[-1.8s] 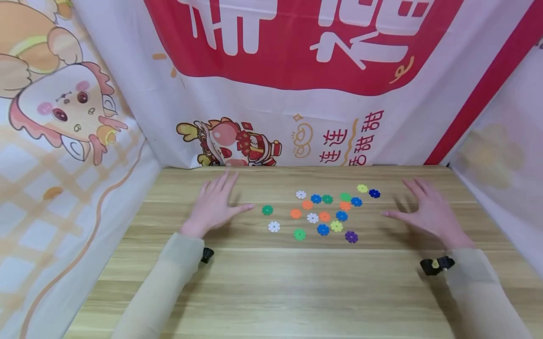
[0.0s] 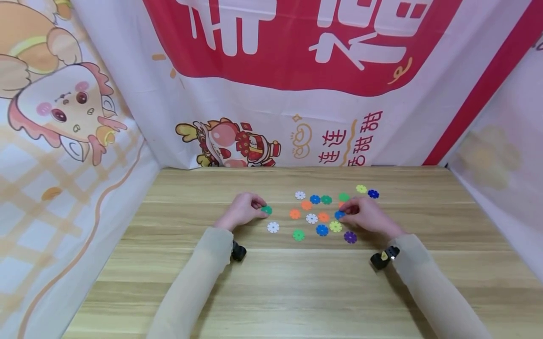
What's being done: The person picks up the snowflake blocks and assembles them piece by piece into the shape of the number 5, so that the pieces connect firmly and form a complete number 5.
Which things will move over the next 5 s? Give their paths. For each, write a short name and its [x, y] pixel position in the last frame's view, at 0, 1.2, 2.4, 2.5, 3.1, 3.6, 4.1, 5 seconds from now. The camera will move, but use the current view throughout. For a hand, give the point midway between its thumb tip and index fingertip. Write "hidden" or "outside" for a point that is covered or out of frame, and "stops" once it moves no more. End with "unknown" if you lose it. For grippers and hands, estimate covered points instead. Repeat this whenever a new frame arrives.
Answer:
dark green snowflake block: [266, 210] [274, 212] [293, 215] [294, 216] [298, 219] [300, 222] [301, 221] [305, 218]
blue snowflake block: [340, 215] [341, 211] [315, 215] [314, 215] [309, 219] [308, 223] [308, 222] [316, 218]
left hand: [264, 210] [269, 211] [287, 216] [287, 217] [292, 219] [292, 224] [293, 222] [271, 222]
right hand: [335, 216] [337, 210] [314, 210] [312, 210] [306, 214] [305, 218] [301, 220] [310, 218]

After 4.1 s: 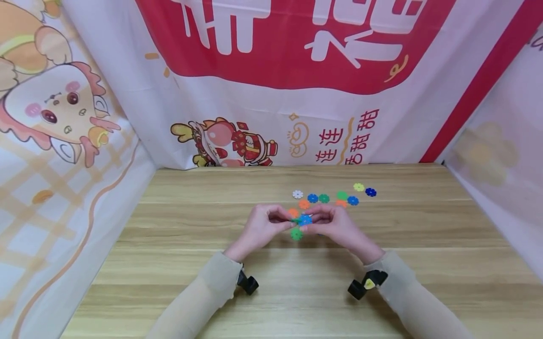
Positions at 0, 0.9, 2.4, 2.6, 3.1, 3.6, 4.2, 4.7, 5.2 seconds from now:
blue snowflake block: [305, 221] [314, 217] [316, 218] [315, 218] [315, 218] [312, 219] stops
white snowflake block: hidden [271, 227] [279, 224] [282, 223] [287, 221] [290, 222] [292, 223] stops
left hand: [290, 222] [268, 223] [275, 221] [277, 218] [283, 217] [286, 217] [287, 219] stops

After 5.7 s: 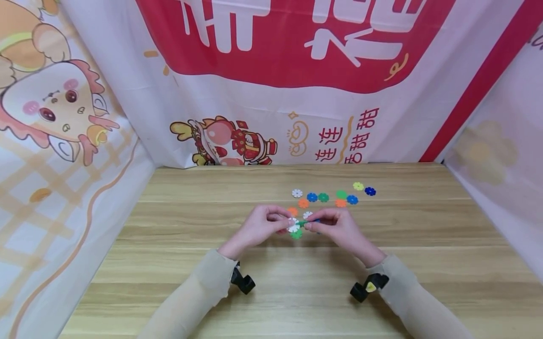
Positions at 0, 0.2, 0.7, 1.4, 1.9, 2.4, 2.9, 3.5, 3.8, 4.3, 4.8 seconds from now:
dark green snowflake block: [302, 222] [303, 223] [306, 221] [308, 220] [310, 221] stops
blue snowflake block: [313, 220] [316, 220] [319, 218] [321, 217] stops
white snowflake block: [294, 225] [294, 224] [296, 222] [298, 220] [300, 221] [302, 220] stops
right hand: [302, 222] [304, 221] [308, 219] [309, 217] stops

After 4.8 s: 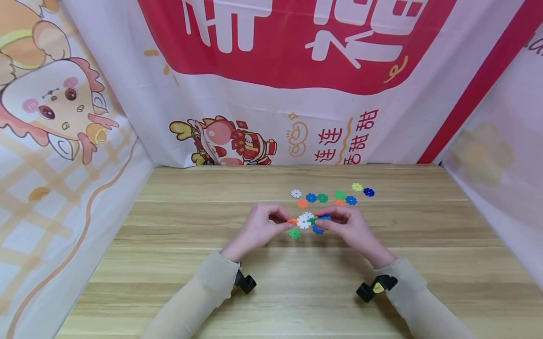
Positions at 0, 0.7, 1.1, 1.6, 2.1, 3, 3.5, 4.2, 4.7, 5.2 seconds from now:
dark green snowflake block: [313, 220] [317, 224] [317, 225] [316, 226] [317, 226] [316, 227] [317, 226] [324, 223] stops
blue snowflake block: [324, 218] [327, 223] [328, 224] [327, 225] [326, 225] [326, 226] [327, 225] [334, 223] stops
right hand: [312, 217] [304, 223] [305, 224] [304, 227] [303, 226] [303, 226] [303, 225] [307, 222] stops

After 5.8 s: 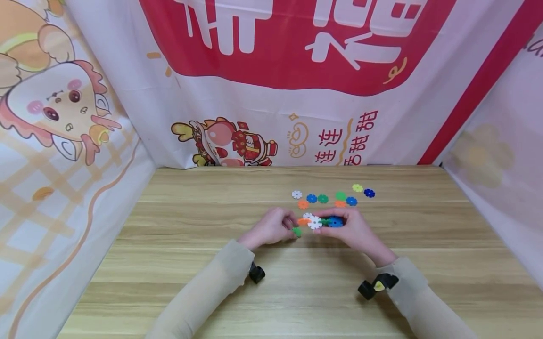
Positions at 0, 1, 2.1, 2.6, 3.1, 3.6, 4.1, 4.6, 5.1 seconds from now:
left hand: [294, 231] [288, 219] [290, 219] [290, 220] [292, 220] [293, 221] [293, 219] stops

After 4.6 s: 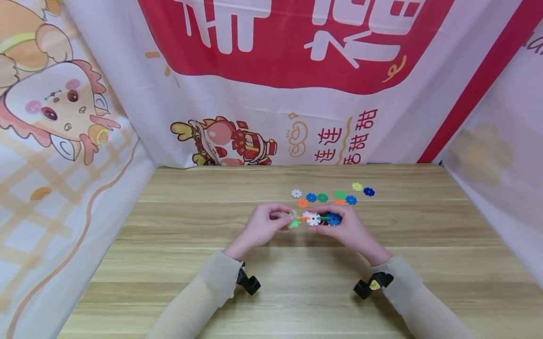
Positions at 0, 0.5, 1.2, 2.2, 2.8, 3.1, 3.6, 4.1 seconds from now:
blue snowflake block: [334, 219] [334, 220] hidden [340, 237] stops
white snowflake block: [313, 219] [314, 220] hidden hidden hidden hidden [325, 220] [326, 218]
orange snowflake block: [303, 218] [304, 220] [310, 222] [315, 220] [316, 221] [316, 218] [317, 217] [318, 214]
light green snowflake block: [294, 221] [295, 222] [299, 222] [304, 218] [305, 218] [306, 216] [307, 215] [308, 212]
white snowflake block: [296, 193] [296, 193] [296, 193] [297, 194] [296, 192] [294, 194] [291, 196] [293, 206]
left hand: [291, 215] [291, 215] [292, 212] [292, 188] [292, 192] [290, 192] [285, 196] [288, 206]

